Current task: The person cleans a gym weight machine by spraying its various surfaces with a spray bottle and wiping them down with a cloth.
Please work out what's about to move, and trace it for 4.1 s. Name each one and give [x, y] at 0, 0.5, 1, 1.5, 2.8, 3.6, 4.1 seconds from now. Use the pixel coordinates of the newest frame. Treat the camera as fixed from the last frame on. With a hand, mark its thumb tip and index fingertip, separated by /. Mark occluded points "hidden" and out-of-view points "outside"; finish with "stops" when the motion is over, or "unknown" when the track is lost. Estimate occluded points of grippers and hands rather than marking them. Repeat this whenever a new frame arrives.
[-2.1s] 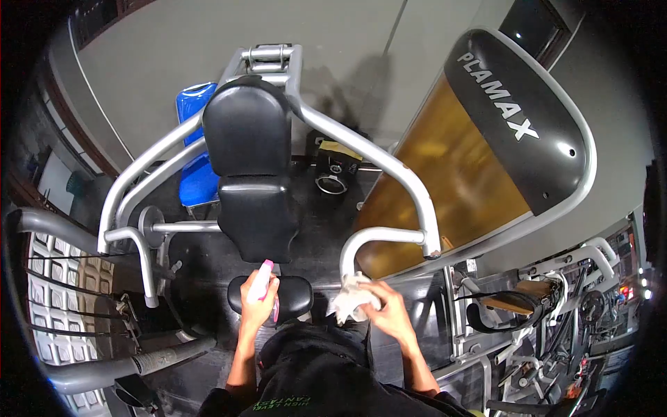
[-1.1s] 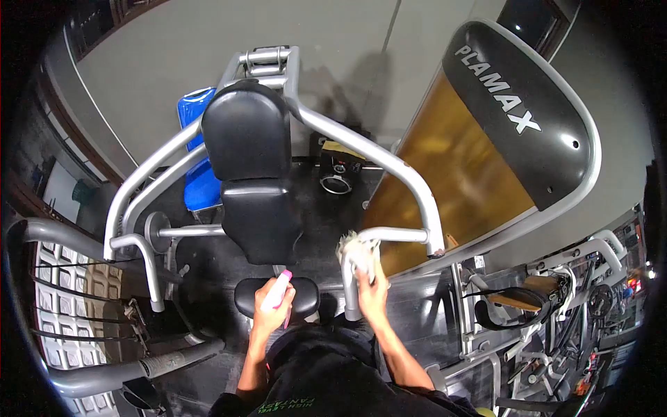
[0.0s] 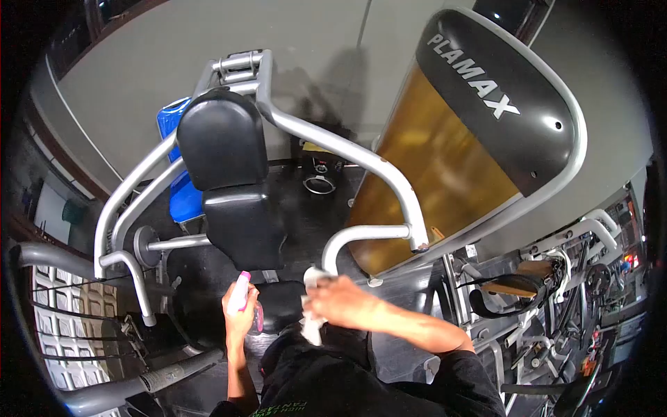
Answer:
spray bottle with pink nozzle: [243, 295] [261, 295] [276, 297] [299, 308] [340, 280] [359, 268] [311, 202]
off-white cloth: [314, 302] [349, 239] [350, 227] [409, 216] [402, 203] [377, 175] [378, 173]
left hand: [255, 291]/[252, 287] [277, 290]/[275, 286] [293, 294]/[293, 291] [322, 310]/[320, 305] [362, 276]/[356, 272] [380, 256]/[370, 250] [329, 196]/[323, 191]
right hand: [319, 309]/[313, 304] [365, 259]/[354, 244] [365, 239]/[358, 222] [415, 230]/[414, 215] [416, 215]/[408, 198] [385, 181]/[384, 167] [385, 179]/[383, 165]

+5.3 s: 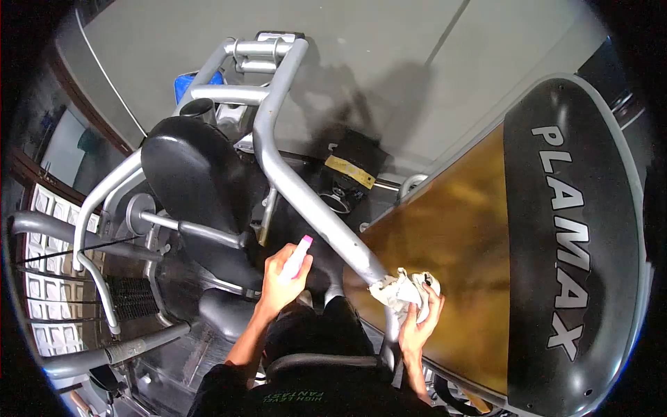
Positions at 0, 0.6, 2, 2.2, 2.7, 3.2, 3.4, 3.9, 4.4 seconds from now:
spray bottle with pink nozzle: [296, 260] [283, 238] [275, 272] [276, 270] [272, 270] [269, 269] [281, 266] [292, 277] [284, 273]
off-white cloth: [403, 293] [401, 288] [327, 236] [367, 278] [324, 179] [318, 189] [357, 231] [395, 285] [366, 273]
left hand: [309, 257]/[302, 259] [296, 233]/[288, 238] [289, 272]/[285, 271] [291, 270]/[287, 268] [287, 270]/[283, 268] [286, 266]/[283, 265] [297, 265]/[294, 264] [308, 277]/[305, 274] [302, 277]/[298, 272]
right hand: [410, 304]/[422, 287] [408, 300]/[419, 282] [347, 250]/[331, 232] [383, 292]/[372, 274] [334, 173]/[338, 155] [322, 195]/[315, 182] [364, 245]/[353, 228] [401, 302]/[403, 282] [372, 290]/[376, 262]

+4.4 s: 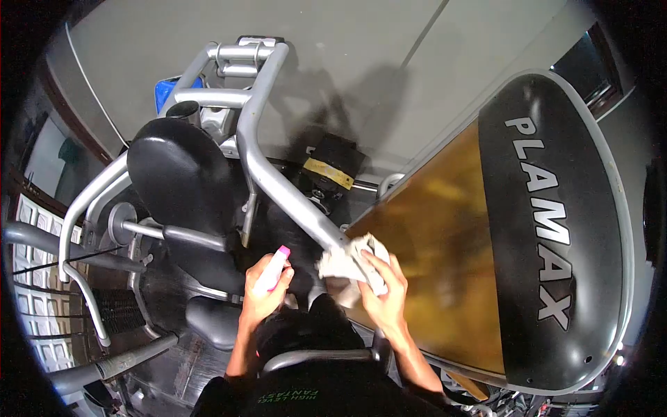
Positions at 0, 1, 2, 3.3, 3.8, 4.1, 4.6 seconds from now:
spray bottle with pink nozzle: [273, 270] [248, 275] [276, 274] [294, 274] [301, 286] [304, 290] [308, 290]
off-white cloth: [353, 264] [303, 253] [352, 249] [379, 263] [400, 283] [386, 310] [385, 298]
left hand: [291, 273]/[287, 268] [262, 272]/[259, 268] [296, 277]/[292, 272] [312, 280]/[308, 273] [319, 293]/[315, 286] [323, 294]/[319, 290] [327, 294]/[322, 290]
right hand: [360, 280]/[363, 252] [317, 285]/[312, 284] [365, 275]/[351, 261] [387, 278]/[387, 265] [393, 310]/[393, 287] [395, 338]/[383, 323] [393, 324]/[387, 307]

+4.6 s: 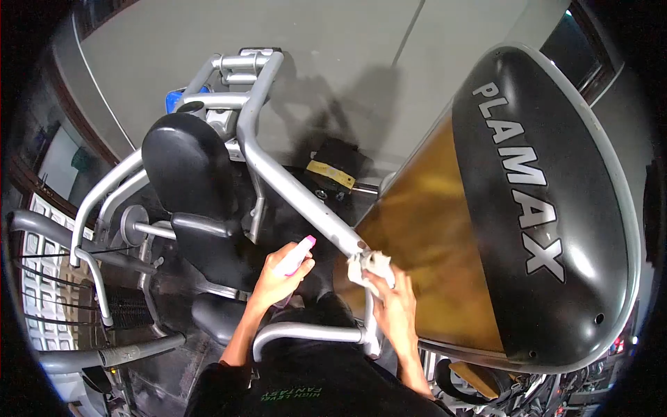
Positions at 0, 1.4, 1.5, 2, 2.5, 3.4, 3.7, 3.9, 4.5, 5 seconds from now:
spray bottle with pink nozzle: [294, 259] [203, 325] [202, 341] [196, 384] [152, 371] [116, 344] [113, 325] [113, 306] [117, 268] [126, 236]
off-white cloth: [370, 269] [344, 276] [347, 287] [350, 322] [285, 325] [172, 352] [191, 320] [203, 287] [216, 224] [228, 187]
left hand: [312, 262]/[308, 259] [215, 315]/[211, 314] [214, 331]/[210, 329] [204, 376]/[203, 376] [161, 365]/[157, 364] [124, 345]/[122, 341] [121, 327]/[120, 323] [120, 306]/[120, 303] [127, 265]/[126, 264] [137, 233]/[136, 231]
right hand: [380, 297]/[372, 277] [357, 285]/[353, 267] [358, 297]/[352, 280] [357, 329]/[355, 313] [296, 332]/[296, 312] [174, 355]/[181, 339] [196, 331]/[211, 308] [204, 292]/[224, 269] [222, 220]/[239, 204] [237, 177]/[246, 163]

